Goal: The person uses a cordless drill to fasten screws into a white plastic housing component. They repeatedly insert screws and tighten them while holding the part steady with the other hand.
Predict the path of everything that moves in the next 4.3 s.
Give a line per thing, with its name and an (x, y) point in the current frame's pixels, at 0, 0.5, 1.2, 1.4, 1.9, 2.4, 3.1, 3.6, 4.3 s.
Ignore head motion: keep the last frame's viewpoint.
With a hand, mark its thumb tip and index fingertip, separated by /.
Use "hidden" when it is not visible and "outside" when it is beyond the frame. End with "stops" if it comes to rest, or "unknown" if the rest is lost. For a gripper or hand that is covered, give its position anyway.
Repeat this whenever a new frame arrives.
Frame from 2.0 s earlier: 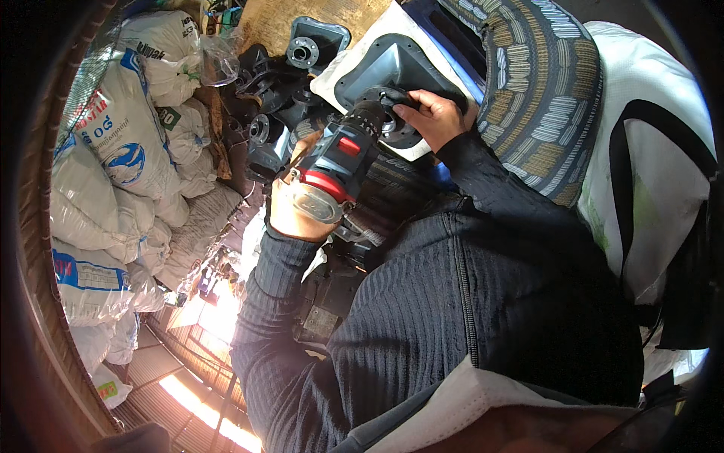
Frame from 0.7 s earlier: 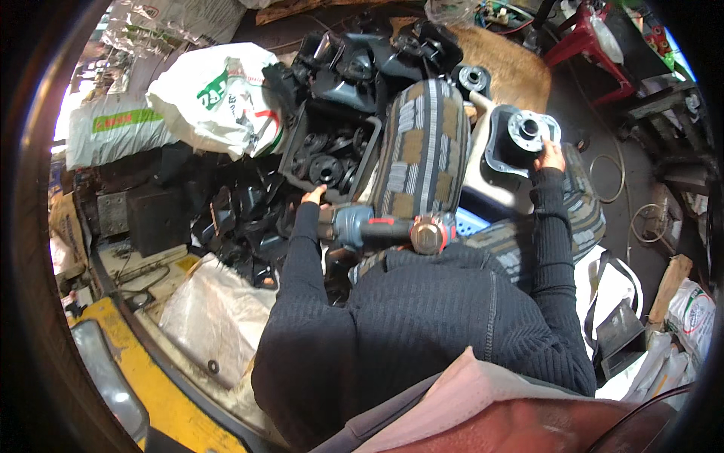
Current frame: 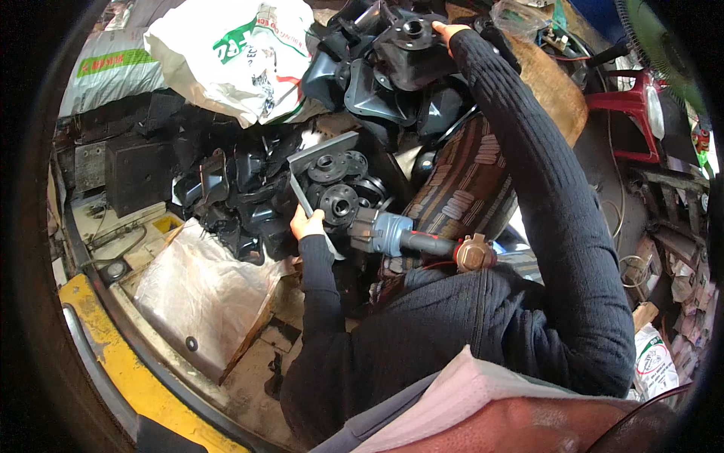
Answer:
black plastic horn with flange: (413, 51) (483, 58) stops
gray bin of round flanges: (337, 190) (303, 196) (570, 14) (673, 152) (608, 252) hidden hidden hidden (611, 264)
black square plastic horn: hidden hidden hidden hidden hidden hidden (356, 228) (307, 191) (518, 124)
blue stool covered with white cloth: (513, 168) (513, 168) (513, 168) (513, 168) (513, 168) (513, 168) (513, 168) (513, 168) (493, 159)
left hand: (322, 208)/(312, 194) (255, 231)/(233, 195) outside (621, 46)/(637, 54) (596, 235)/(593, 225) (582, 128)/(579, 103) (375, 227)/(371, 230) (286, 202)/(283, 201) (488, 147)/(489, 112)
right hand: (430, 27)/(444, 41) (377, 120)/(393, 128) (641, 56)/(624, 43) (696, 168)/(693, 160) (628, 270)/(624, 283) (650, 246)/(647, 250) (561, 374)/(542, 359) (657, 190)/(663, 155) (519, 111)/(523, 121)

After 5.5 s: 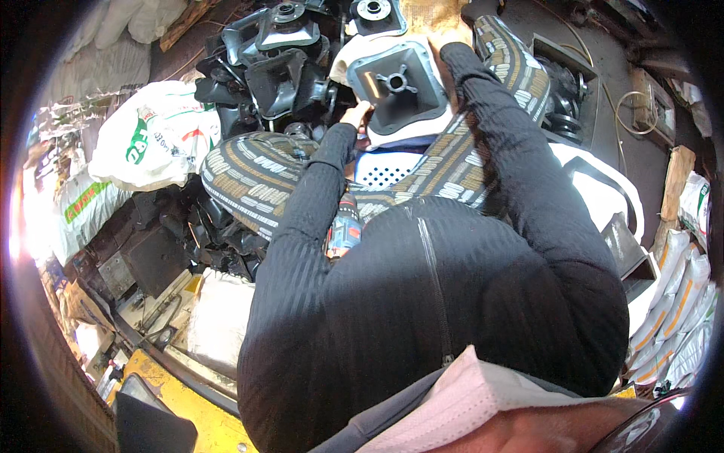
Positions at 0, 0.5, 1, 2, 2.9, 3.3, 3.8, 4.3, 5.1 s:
blue and red cordless drill: (344, 230) (344, 230) (344, 230) (344, 230) (344, 230) (344, 230) (344, 230) (344, 230) (274, 165)
black square plastic horn: (397, 88) (388, 69) (359, 80) (371, 75) (357, 78) (357, 78) (369, 86) (364, 96) (352, 87)
round flange with holes: hidden hidden hidden hidden hidden hidden (480, 10) (362, 80) (353, 82)
blue stool covered with white cloth: (396, 96) (388, 76) (364, 94) (373, 86) (361, 81) stops
left hand: (369, 99)/(376, 115) (344, 70)/(355, 76) (314, 85)/(314, 91) (330, 91)/(324, 98) (316, 127)/(313, 107) (324, 133)/(317, 109) (370, 90)/(366, 64) (295, 227)/(300, 193) (297, 191)/(289, 169)
right hand: (417, 32)/(429, 27) (397, 36)/(415, 35) (394, 42)/(413, 42) (403, 45)/(422, 49) (538, 71)/(547, 69) (540, 75)/(548, 75) (522, 20)/(517, 14) (384, 78)/(386, 77) (378, 83)/(351, 81)

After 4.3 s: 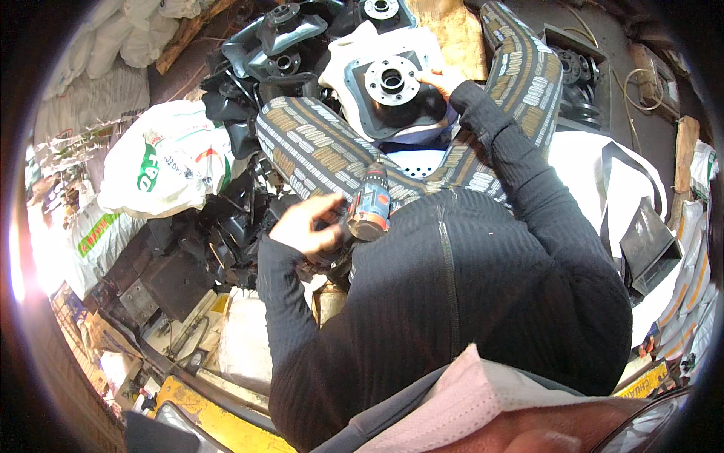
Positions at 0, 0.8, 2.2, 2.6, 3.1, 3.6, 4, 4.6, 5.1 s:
blue and red cordless drill: (369, 206) (318, 168) (330, 177) (303, 129) (308, 102) (318, 84) (316, 70) (328, 70) (326, 74)
left hand: (336, 231)/(339, 197) (345, 195)/(335, 172) (347, 205)/(345, 172) (323, 162)/(312, 134) (317, 132)/(311, 100) (320, 120)/(315, 90) (321, 106)/(302, 75) (330, 108)/(318, 76) (334, 113)/(323, 76)
right hand: (414, 78)/(415, 76) (416, 83)/(388, 81) (393, 111)/(377, 131) (422, 66)/(419, 75) (392, 66)/(403, 78) (393, 68)/(403, 83) (392, 73)/(404, 86) (397, 87)/(410, 100) (423, 71)/(421, 79)

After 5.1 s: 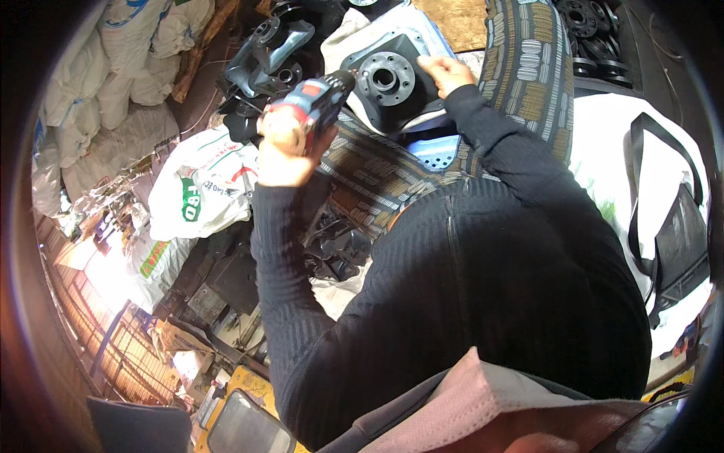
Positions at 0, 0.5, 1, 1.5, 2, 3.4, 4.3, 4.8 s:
blue and red cordless drill: (305, 110) (360, 181) (338, 171) (356, 188) (319, 168) (341, 145) (366, 168) (360, 165)
left hand: (331, 135)/(310, 103) (381, 199)/(374, 176) (363, 189)/(356, 169) (375, 206)/(364, 167) (341, 190)/(325, 162) (345, 171)/(332, 145) (390, 195)/(375, 155) (382, 186)/(378, 163)
right hand: (419, 59)/(421, 65) (439, 73)/(410, 73) (413, 101)/(399, 104) (411, 106)/(398, 111) (416, 66)/(422, 67) (401, 88)/(419, 92) (433, 70)/(401, 74) (427, 97)/(402, 65)

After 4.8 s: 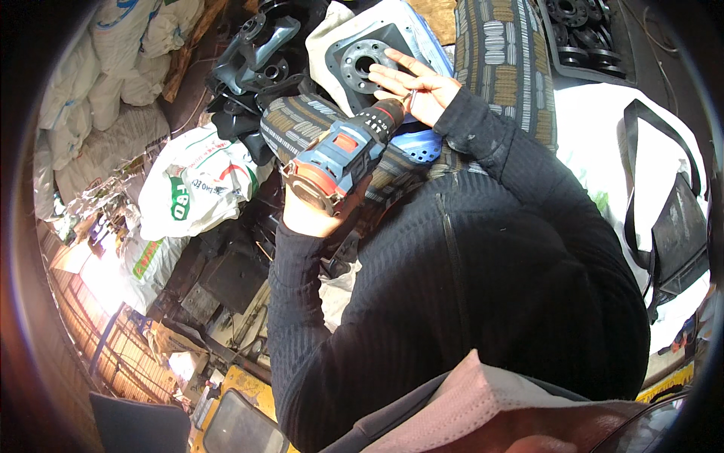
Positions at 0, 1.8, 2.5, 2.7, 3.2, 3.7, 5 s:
blue and red cordless drill: (339, 155) (351, 112) (325, 119) (329, 133) (335, 142) (316, 134) (322, 52)
black square plastic horn: (370, 67) (376, 57) (376, 49) (376, 49) (376, 49) (376, 49) (377, 35)
round flange with holes: (366, 66) (368, 67) (370, 49) (370, 49) (370, 49) (370, 49) (370, 56)
left hand: (362, 177)/(358, 152) (343, 140)/(340, 109) (350, 151)/(345, 121) (356, 167)/(348, 134) (350, 175)/(347, 142) (334, 166)/(331, 140) (320, 83)/(317, 58)
right hand: (411, 86)/(385, 55) (388, 65)/(394, 78) (422, 78)/(420, 33) (421, 84)/(410, 29) (412, 91)/(386, 47) (411, 88)/(389, 40) (388, 31)/(382, 28)

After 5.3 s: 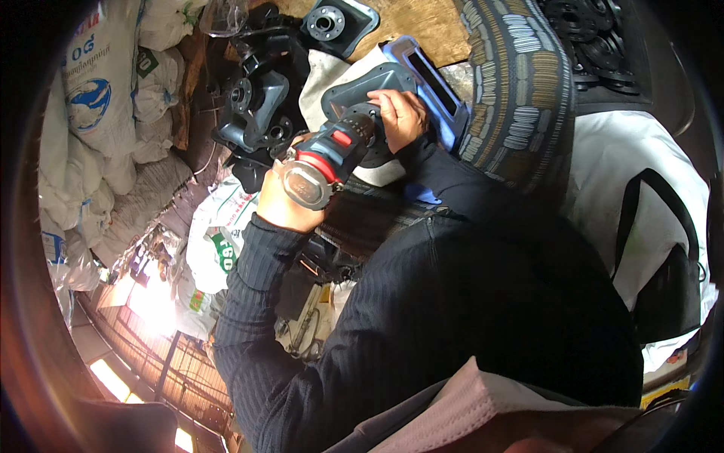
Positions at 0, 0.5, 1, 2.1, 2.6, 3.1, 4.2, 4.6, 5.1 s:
blue and red cordless drill: (331, 153) (307, 181) (324, 217) (329, 226) (339, 228) (345, 236) (398, 270) (400, 265) (399, 279)
black square plastic horn: (368, 102) (367, 116) (369, 127) (371, 123) (372, 130) (368, 125) (301, 152) (301, 152) hidden
round flange with holes: (369, 125) (366, 137) (368, 141) (366, 144) (369, 156) (365, 150) (290, 150) (269, 152) hidden
blue perforated plastic basket: (423, 194) (423, 194) (423, 194) (423, 194) (423, 194) (423, 194) (416, 197) (422, 209) (400, 254)
left hand: (329, 186)/(320, 146) (331, 209)/(313, 185) (342, 240)/(334, 222) (331, 234)/(318, 197) (344, 246)/(334, 223) (361, 249)/(337, 227) (407, 277)/(379, 253) (409, 282)/(388, 250) (380, 289)/(367, 261)
right hand: (381, 97)/(374, 97) (363, 109)/(367, 102) (364, 121)/(366, 111) (361, 125)/(363, 119) (367, 133)/(366, 126) (359, 126)/(352, 118) (448, 197)/(426, 152) (441, 215)/(417, 182) (390, 57)/(398, 34)

